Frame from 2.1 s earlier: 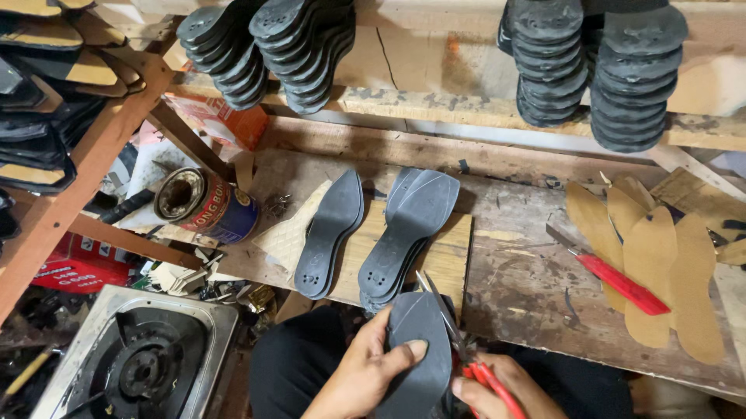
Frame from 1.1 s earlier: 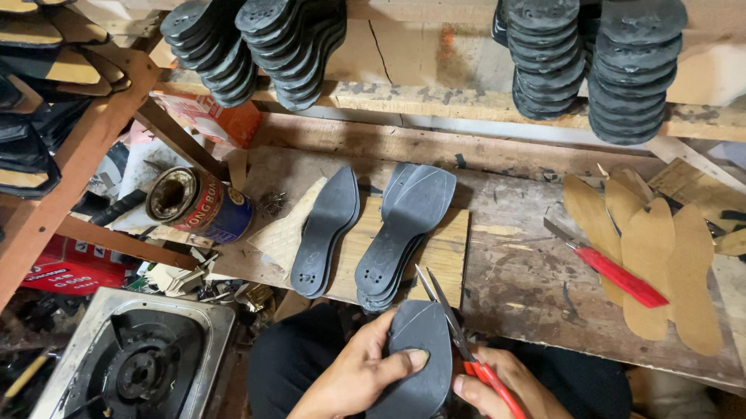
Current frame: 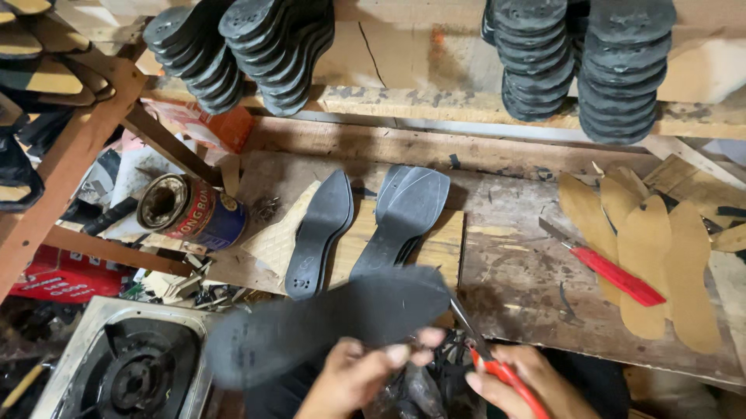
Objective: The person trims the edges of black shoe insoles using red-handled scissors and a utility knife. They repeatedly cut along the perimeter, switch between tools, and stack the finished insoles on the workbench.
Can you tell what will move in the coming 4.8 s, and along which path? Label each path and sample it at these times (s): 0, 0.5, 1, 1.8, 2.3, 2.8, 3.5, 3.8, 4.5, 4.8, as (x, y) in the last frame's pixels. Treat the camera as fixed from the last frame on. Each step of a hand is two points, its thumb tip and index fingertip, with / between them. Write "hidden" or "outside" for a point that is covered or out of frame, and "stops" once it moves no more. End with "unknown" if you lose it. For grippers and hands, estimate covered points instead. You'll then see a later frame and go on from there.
black shoe insole: (329, 322) (336, 289) (338, 285) (343, 285) (358, 289) (358, 290) (375, 296) (376, 295) (388, 302) (389, 302)
red-handled scissors: (483, 355) (459, 351) (473, 365) (467, 361) (465, 359) (467, 361) (462, 356) (468, 359) (470, 352) (473, 351)
left hand: (390, 323)/(405, 293) (407, 303)/(406, 290) (406, 312)/(406, 297) (410, 325)/(413, 309) (408, 320)/(398, 302) (405, 325)/(397, 301) (413, 324)/(404, 300) (413, 327)/(408, 304) (419, 334)/(416, 309) (421, 339)/(419, 308)
right hand: (476, 383)/(481, 372) (446, 372)/(452, 372) (468, 393)/(478, 393) (462, 390)/(474, 388) (460, 384)/(473, 384) (461, 388)/(477, 388) (459, 382)/(446, 366) (461, 382)/(474, 383) (465, 371)/(451, 358) (472, 371)/(466, 368)

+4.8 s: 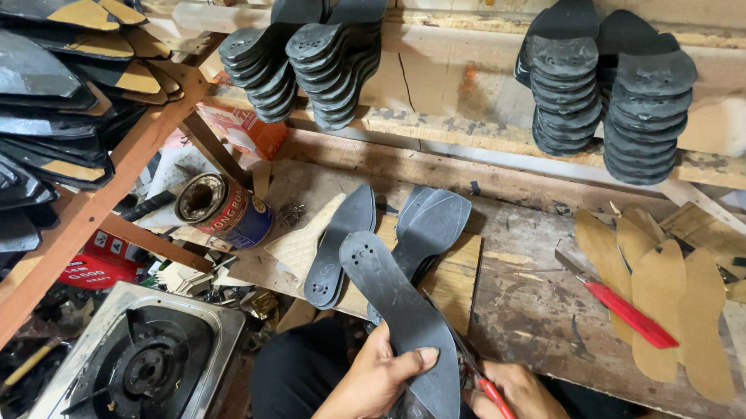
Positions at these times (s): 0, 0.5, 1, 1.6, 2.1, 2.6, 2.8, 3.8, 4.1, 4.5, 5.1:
black shoe insole: (402, 314) (411, 314) (396, 360) (403, 360) (404, 364) (407, 364) (402, 360) (336, 244) (342, 240) stops
red-handled scissors: (479, 375) (486, 338) (498, 329) (470, 359) (463, 354) (472, 359) (477, 350) (554, 298) (554, 297) (556, 299) (562, 294)
left hand: (431, 354)/(430, 324) (437, 344)/(429, 311) (379, 308)/(367, 263) (429, 362)/(394, 293) (417, 370)/(393, 294) (415, 371)/(395, 296) (417, 363)/(386, 293) (308, 272)/(294, 267) (343, 287)/(318, 264) (367, 278)/(345, 250) (419, 273)/(411, 249)
right hand: (477, 395)/(470, 392) (478, 376)/(482, 385) (490, 350)/(508, 354) (472, 380)/(481, 339) (476, 384)/(483, 334) (478, 386)/(487, 353) (482, 372)/(489, 345) (531, 313)/(541, 317) (532, 314)/(538, 317) (536, 314)/(542, 316) (539, 303)/(546, 317)

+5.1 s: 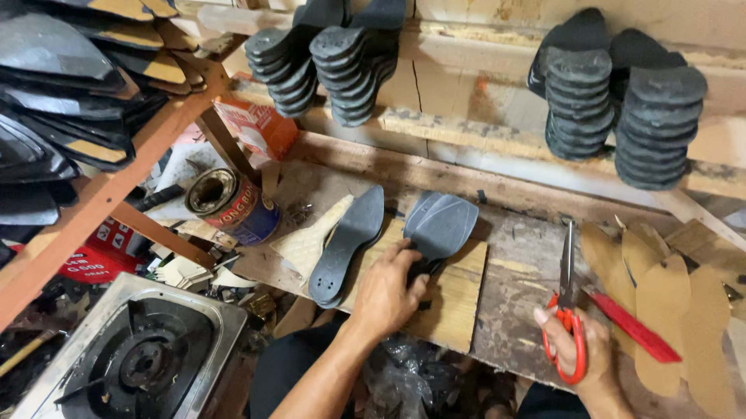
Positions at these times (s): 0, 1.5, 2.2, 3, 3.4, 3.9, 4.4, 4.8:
black shoe insole: (422, 253) (415, 417) outside outside (404, 418) outside outside outside
red-handled scissors: (565, 305) outside outside stops
left hand: (424, 276)/(416, 252) (410, 388)/(412, 366) (407, 402)/(409, 373) (402, 381)/(401, 347) (400, 370)/(399, 347) (404, 373)/(402, 348) (406, 379)/(406, 351) (408, 387)/(411, 355)
right hand: (542, 313)/(548, 329) outside outside outside outside outside outside outside

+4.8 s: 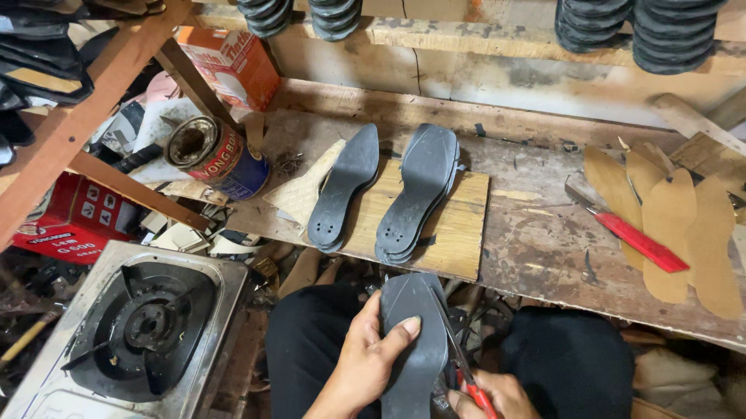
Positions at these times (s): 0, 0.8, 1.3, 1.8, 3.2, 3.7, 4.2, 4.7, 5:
black shoe insole: (413, 368) (414, 378) (416, 386) (415, 395) (339, 360) (353, 275) (357, 276) (355, 281) (358, 285)
red-handled scissors: (467, 379) (470, 382) (468, 377) (466, 367) (501, 375) (470, 357) (476, 372) (474, 380) (472, 378)
left hand: (417, 323)/(417, 293) (422, 335)/(426, 304) (424, 346)/(429, 307) (430, 364)/(439, 330) (395, 338)/(419, 310) (416, 299)/(416, 284) (417, 308)/(420, 294) (417, 317)/(422, 305) (420, 321)/(424, 310)
right hand: (456, 398)/(450, 387) (455, 396)/(461, 397) (453, 396)/(458, 394) (450, 399)/(456, 395) (497, 407)/(524, 406) (460, 379)/(464, 378) (467, 396)/(477, 397) (468, 405)/(472, 404) (462, 403)/(473, 402)

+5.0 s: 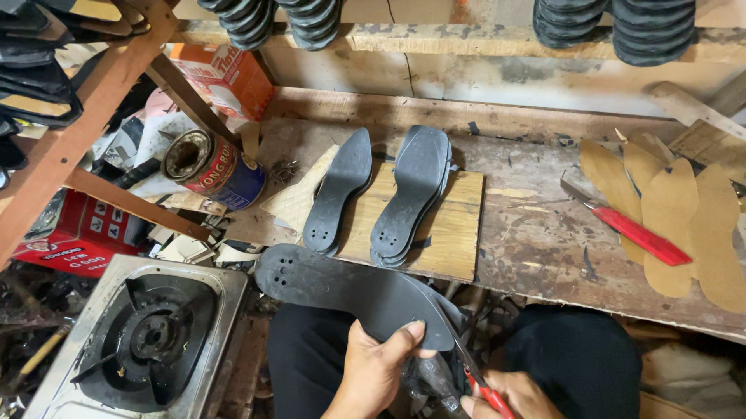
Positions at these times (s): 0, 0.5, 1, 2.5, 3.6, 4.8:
black shoe insole: (356, 290) (365, 299) (367, 298) (388, 325) (391, 324) (459, 382)
red-handled scissors: (478, 379) (475, 375) (481, 384) (488, 390) (496, 345) (531, 235)
left hand: (418, 324)/(422, 313) (428, 341)/(430, 327) (413, 331)/(407, 308) (428, 366)/(423, 330) (431, 360)/(423, 322) (408, 378)/(436, 342)
right hand: (468, 404)/(479, 404) (470, 400)/(469, 391) (474, 407)/(491, 406) (483, 404)/(495, 406) (487, 379)/(499, 388) (509, 372)/(487, 351)

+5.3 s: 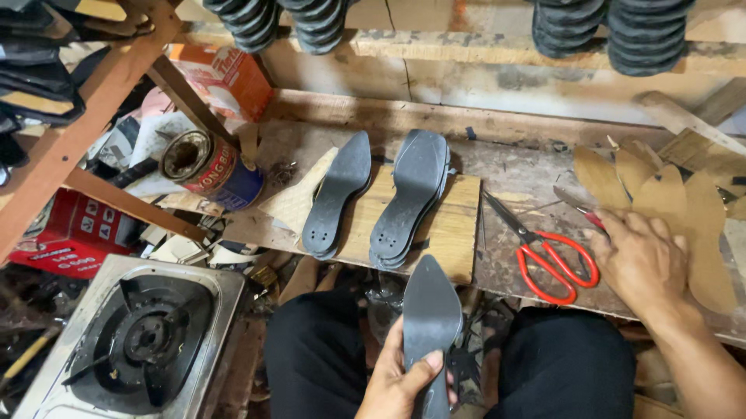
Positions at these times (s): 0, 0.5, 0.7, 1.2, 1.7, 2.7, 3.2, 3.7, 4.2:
black shoe insole: (430, 347) (433, 338) (434, 331) (438, 330) (441, 330) (424, 326) (420, 336) (425, 333) (489, 376)
red utility knife: (608, 228) (584, 298) (506, 338) (492, 346) (495, 343) (478, 329) (497, 326) (488, 347) (554, 283)
left hand: (439, 355)/(426, 309) (444, 340)/(422, 296) (443, 331)/(420, 290) (446, 332)/(425, 294) (451, 337)/(433, 297) (433, 340)/(423, 297) (428, 349)/(413, 305) (434, 344)/(426, 305) (441, 374)/(426, 317)
right hand: (595, 236)/(603, 212) (571, 276)/(572, 251) (492, 332)/(490, 301) (473, 341)/(474, 316) (479, 338)/(480, 313) (467, 326)/(468, 299) (494, 331)/(491, 301) (474, 348)/(472, 318) (535, 283)/(538, 258)

